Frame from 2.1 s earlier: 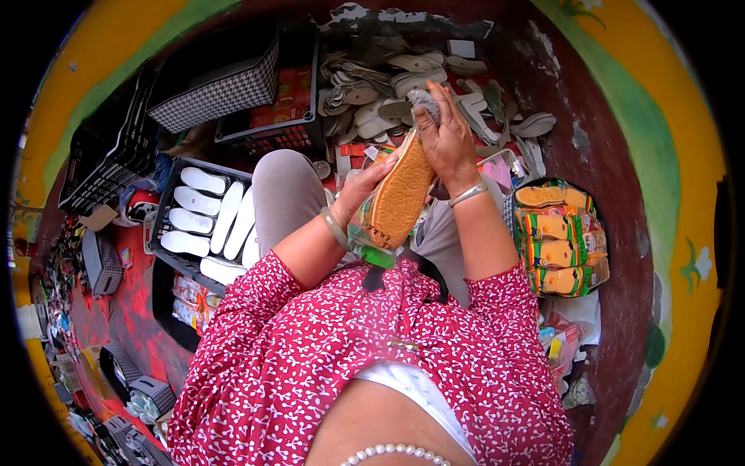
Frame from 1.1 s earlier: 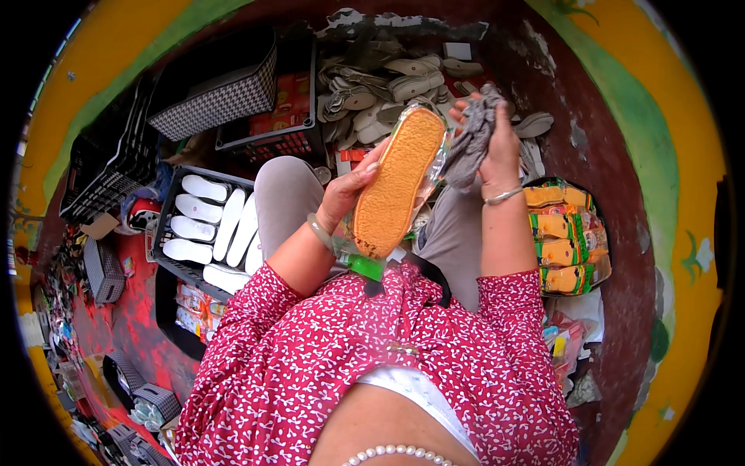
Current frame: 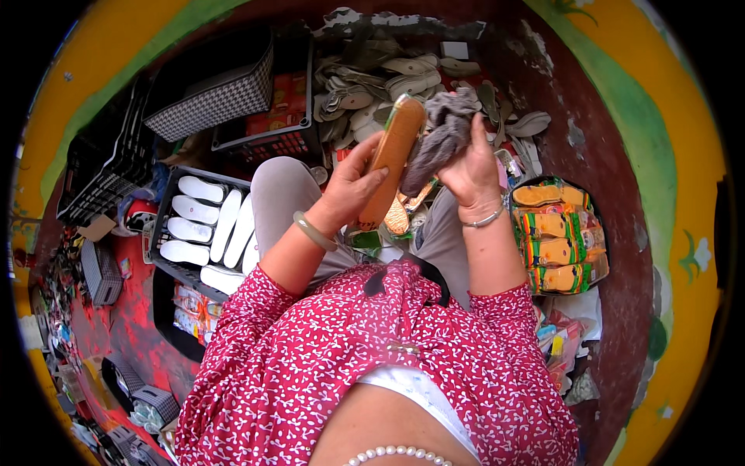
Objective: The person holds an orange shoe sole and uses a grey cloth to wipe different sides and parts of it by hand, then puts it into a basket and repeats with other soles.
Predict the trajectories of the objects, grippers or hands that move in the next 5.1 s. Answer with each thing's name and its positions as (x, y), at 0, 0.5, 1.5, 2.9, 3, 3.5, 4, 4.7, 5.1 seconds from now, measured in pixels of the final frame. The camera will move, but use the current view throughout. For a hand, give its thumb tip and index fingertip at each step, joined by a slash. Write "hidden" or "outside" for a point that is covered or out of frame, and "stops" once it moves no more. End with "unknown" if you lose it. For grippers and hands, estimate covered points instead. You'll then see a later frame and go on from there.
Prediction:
orange shoe sole in plastic packet: (392, 163) (394, 191) (376, 186) (392, 179) (382, 186) (356, 173) (377, 151) (354, 172) (301, 137)
grey cloth: (442, 134) (416, 147) (455, 135) (426, 200) (429, 193) (430, 157) (417, 179) (393, 191) (403, 194)
left hand: (391, 172)/(391, 134) (399, 161)/(400, 139) (373, 143)/(384, 132) (402, 185)/(408, 178) (381, 168)/(392, 161) (345, 122)/(357, 112) (382, 139)/(387, 127) (341, 124)/(351, 115) (252, 91)/(263, 78)
right hand: (480, 113)/(451, 102) (425, 132)/(413, 131) (474, 120)/(468, 107) (430, 191)/(422, 190) (441, 188)/(431, 185) (470, 136)/(445, 121) (422, 155)/(406, 127) (384, 186)/(374, 172) (413, 187)/(406, 174)

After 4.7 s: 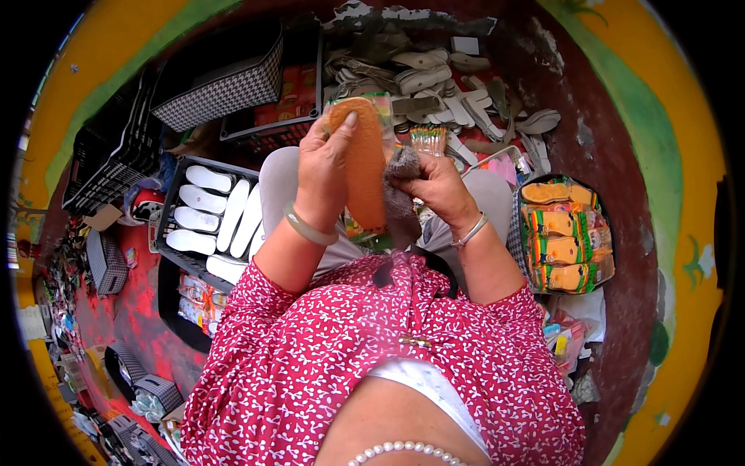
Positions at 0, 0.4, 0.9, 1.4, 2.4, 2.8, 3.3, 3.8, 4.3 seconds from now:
orange shoe sole in plastic packet: (365, 167) (312, 130) (330, 139) (367, 166) (360, 183) (336, 187) (305, 193) (358, 163) (371, 182)
grey cloth: (403, 186) (411, 189) (464, 162) (386, 149) (414, 187) (428, 207) (508, 164) (430, 144) (419, 180)
left hand: (354, 118)/(364, 108) (263, 81)/(275, 69) (282, 97)/(296, 87) (352, 116)/(362, 101) (387, 194)/(397, 153) (395, 222)/(385, 205) (329, 188)/(326, 179) (349, 129)/(364, 120) (389, 169)/(395, 150)
right hand: (394, 182)/(385, 167) (422, 183)/(415, 170) (515, 134)/(477, 114) (373, 157)/(371, 145) (429, 196)/(429, 184) (455, 217)/(453, 202) (508, 169)/(507, 160) (478, 122)/(429, 111) (420, 157)/(420, 144)

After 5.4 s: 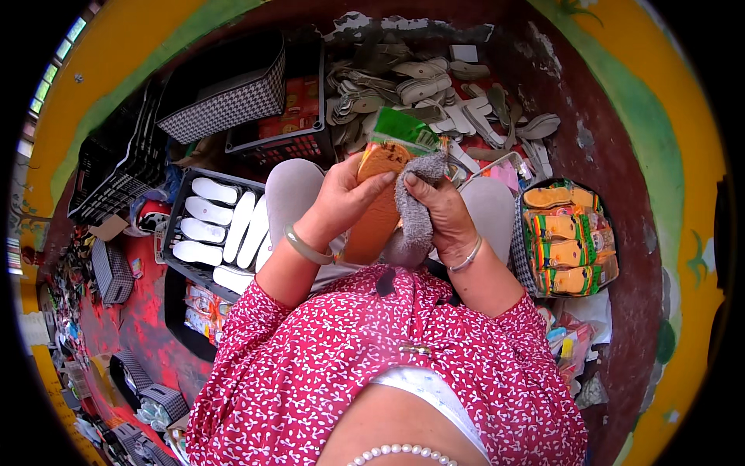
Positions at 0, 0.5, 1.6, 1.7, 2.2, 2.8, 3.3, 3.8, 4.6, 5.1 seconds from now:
orange shoe sole in plastic packet: (380, 198) (385, 209) (390, 177) (394, 176) (359, 159) (386, 175) (348, 153) (401, 169) (379, 195) (370, 199)
grey cloth: (418, 198) (437, 202) (473, 116) (441, 108) (364, 187) (399, 127) (357, 201) (431, 162) (378, 162) (383, 152)
left hand: (391, 175)/(394, 158) (399, 195)/(404, 181) (379, 173)/(402, 169) (380, 169)/(400, 168) (330, 143)/(359, 131) (363, 161)/(385, 147) (320, 132)/(356, 117) (393, 161)/(394, 140) (351, 141)/(391, 132) (377, 190)/(389, 124)
right hand: (412, 177)/(404, 169) (437, 159)/(439, 157) (503, 91)/(482, 90) (450, 88)/(436, 91) (351, 213)/(352, 167) (394, 132)/(393, 117) (355, 215)/(349, 176) (435, 147)/(404, 146) (374, 173)/(378, 132) (376, 163)/(377, 123)

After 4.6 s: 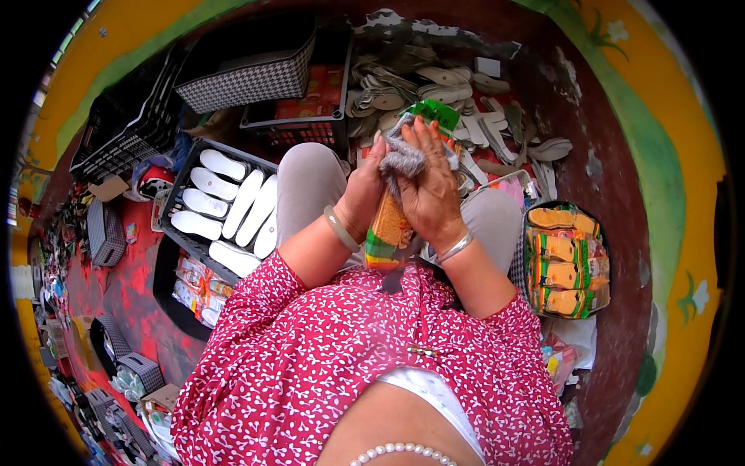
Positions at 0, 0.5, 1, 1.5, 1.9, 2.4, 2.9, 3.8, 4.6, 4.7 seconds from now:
orange shoe sole in plastic packet: (396, 192) (391, 195) (391, 201) (387, 189) (383, 178) (374, 158) (337, 137) (395, 117) (381, 127) (360, 122)
grey cloth: (402, 160) (411, 151) (428, 154) (439, 179) (470, 117) (370, 173) (449, 182) (418, 205) (450, 196) (469, 195)
left hand: (377, 135)/(416, 132) (403, 188)/(419, 124) (413, 197)/(427, 139) (390, 175)/(399, 123) (369, 122)/(399, 120) (338, 107)/(377, 104) (288, 93)/(325, 75) (387, 142)/(402, 127) (393, 150)/(397, 140) (376, 144)/(381, 135)
right hand: (395, 170)/(406, 130) (402, 161)/(409, 121) (433, 120)/(423, 113) (451, 136)/(431, 141) (480, 110)/(469, 90) (369, 188)/(356, 157) (470, 162)/(463, 139) (413, 182)/(412, 167) (467, 167)/(468, 160) (496, 163)/(490, 159)

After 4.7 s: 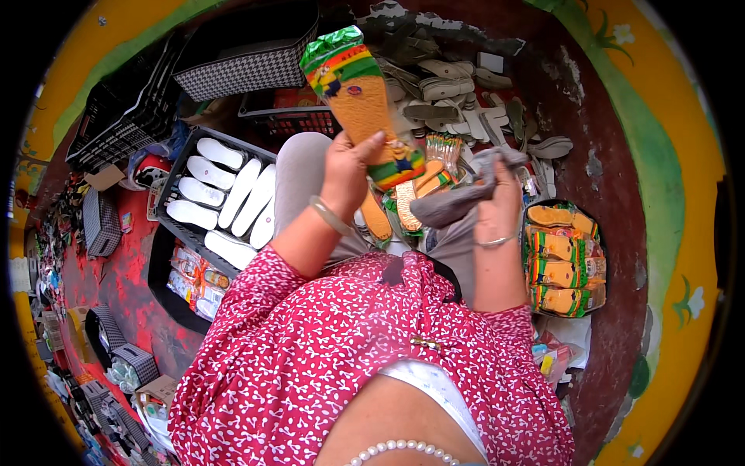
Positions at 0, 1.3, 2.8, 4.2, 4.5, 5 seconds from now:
orange shoe sole in plastic packet: (363, 111) (404, 138) (400, 121) (342, 97) (365, 96) (421, 169)
grey cloth: (469, 189) (422, 180) (409, 197) (430, 182) (416, 165) (471, 184)
left hand: (379, 133)/(384, 124) (398, 160)/(403, 148) (396, 147)/(399, 134) (349, 106)/(350, 91) (388, 120)/(396, 111) (435, 175)/(431, 127)
right hand: (498, 158)/(492, 154) (415, 169)/(409, 157) (403, 182)/(397, 179) (457, 164)/(430, 155) (416, 149)/(419, 135) (470, 161)/(464, 153)

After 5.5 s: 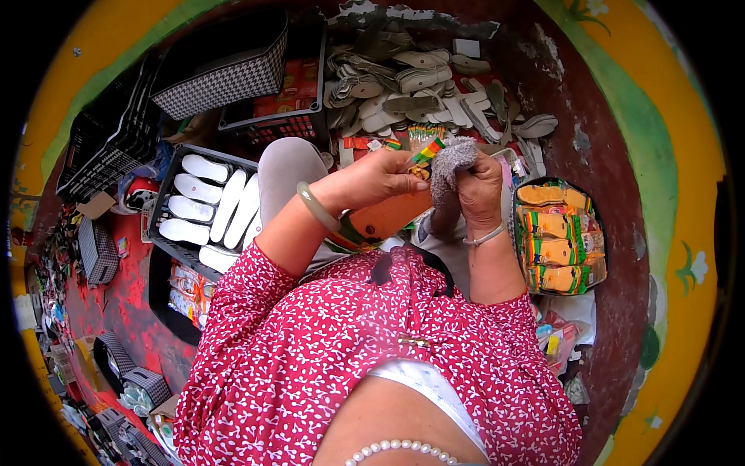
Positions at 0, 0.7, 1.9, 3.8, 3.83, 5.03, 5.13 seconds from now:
orange shoe sole in plastic packet: (387, 204) (374, 187) (367, 205) (291, 181) (291, 180) (370, 175) (374, 176)
grey cloth: (449, 175) (458, 161) (434, 208) (433, 180) (436, 181) (418, 146) (421, 146)
left hand: (426, 186)/(425, 181) (385, 156)/(390, 158) (378, 197)/(386, 192) (276, 143)/(294, 130) (277, 144)/(294, 132) (375, 145)/(384, 125) (378, 154)/(385, 125)
right hand: (449, 158)/(441, 154) (472, 149)/(456, 131) (429, 202)/(428, 192) (458, 182)/(446, 162) (455, 182)/(442, 163) (404, 150)/(405, 136) (407, 149)/(410, 135)

